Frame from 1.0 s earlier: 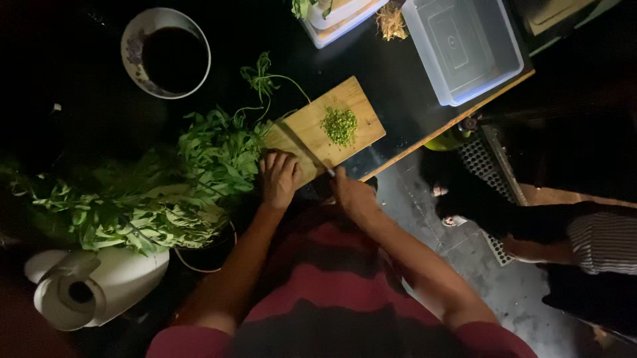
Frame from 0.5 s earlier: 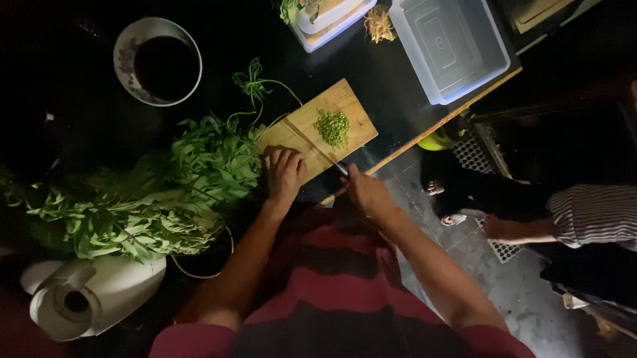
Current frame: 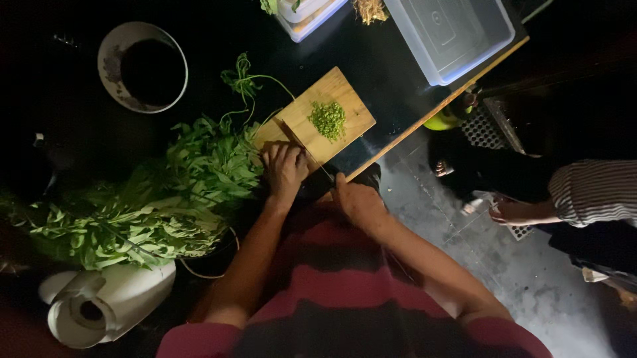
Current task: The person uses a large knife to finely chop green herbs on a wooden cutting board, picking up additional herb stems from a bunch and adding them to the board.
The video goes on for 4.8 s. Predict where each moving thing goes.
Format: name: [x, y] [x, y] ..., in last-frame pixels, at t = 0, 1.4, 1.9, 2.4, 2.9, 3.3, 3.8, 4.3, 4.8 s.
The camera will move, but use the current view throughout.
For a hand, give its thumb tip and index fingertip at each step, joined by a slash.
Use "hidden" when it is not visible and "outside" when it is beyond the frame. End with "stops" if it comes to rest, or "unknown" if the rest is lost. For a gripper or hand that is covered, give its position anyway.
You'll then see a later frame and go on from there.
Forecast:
large kitchen knife: [310, 153] [304, 144] [304, 141] [303, 135] [316, 144] [332, 140] [334, 127] [338, 140] [364, 140]
right hand: [334, 194]/[344, 185] [325, 178]/[335, 169] [327, 176]/[334, 159] [326, 195]/[336, 155] [342, 181]/[351, 173] [355, 169]/[364, 162] [354, 163]/[361, 156] [374, 166]/[375, 156] [406, 149]/[404, 138]

